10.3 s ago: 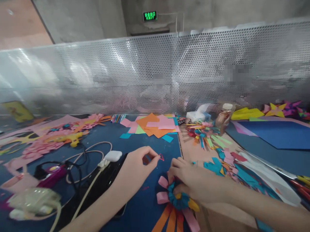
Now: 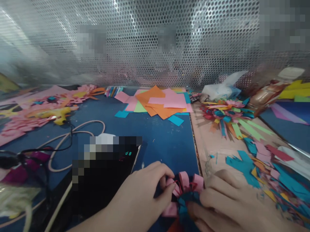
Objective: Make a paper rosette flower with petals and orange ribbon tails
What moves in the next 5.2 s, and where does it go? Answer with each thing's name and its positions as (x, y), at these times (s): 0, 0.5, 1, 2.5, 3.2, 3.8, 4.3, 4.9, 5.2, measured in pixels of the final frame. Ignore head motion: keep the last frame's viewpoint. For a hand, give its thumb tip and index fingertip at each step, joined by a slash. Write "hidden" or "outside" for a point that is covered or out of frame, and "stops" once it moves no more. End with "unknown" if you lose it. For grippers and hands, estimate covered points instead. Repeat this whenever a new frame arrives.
small red folded paper strip: (176, 182) hidden hidden hidden (214, 212) (218, 228) hidden hidden hidden
paper rosette with orange tails: (190, 206) (193, 216) outside outside outside outside outside outside outside
left hand: (169, 183)/(173, 184) (171, 185)/(174, 186) (180, 190)/(181, 189) outside/(160, 231) outside/(204, 208) outside/(210, 215) unknown
right hand: (203, 205)/(196, 209) (202, 215)/(192, 211) outside outside outside outside unknown

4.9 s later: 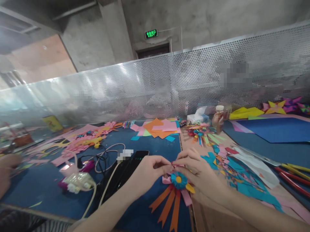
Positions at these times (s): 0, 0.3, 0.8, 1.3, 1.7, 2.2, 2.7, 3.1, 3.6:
paper rosette with orange tails: (179, 180) (179, 180) (178, 179) (179, 180) (179, 180) (179, 179) (178, 179) (175, 179) (166, 181)
left hand: (174, 167)/(173, 170) (174, 167)/(173, 171) (174, 168)/(173, 171) (172, 167)/(175, 169) (174, 168)/(175, 172) (169, 164)/(170, 168) (171, 168)/(171, 170) (159, 161)/(161, 171) (155, 171)/(155, 179)
right hand: (178, 165)/(172, 168) (179, 168)/(172, 169) (178, 166)/(173, 170) (182, 162)/(176, 172) (181, 164)/(175, 172) (176, 170)/(177, 180) (175, 172)/(178, 182) (168, 165)/(170, 170) (169, 175)/(155, 172)

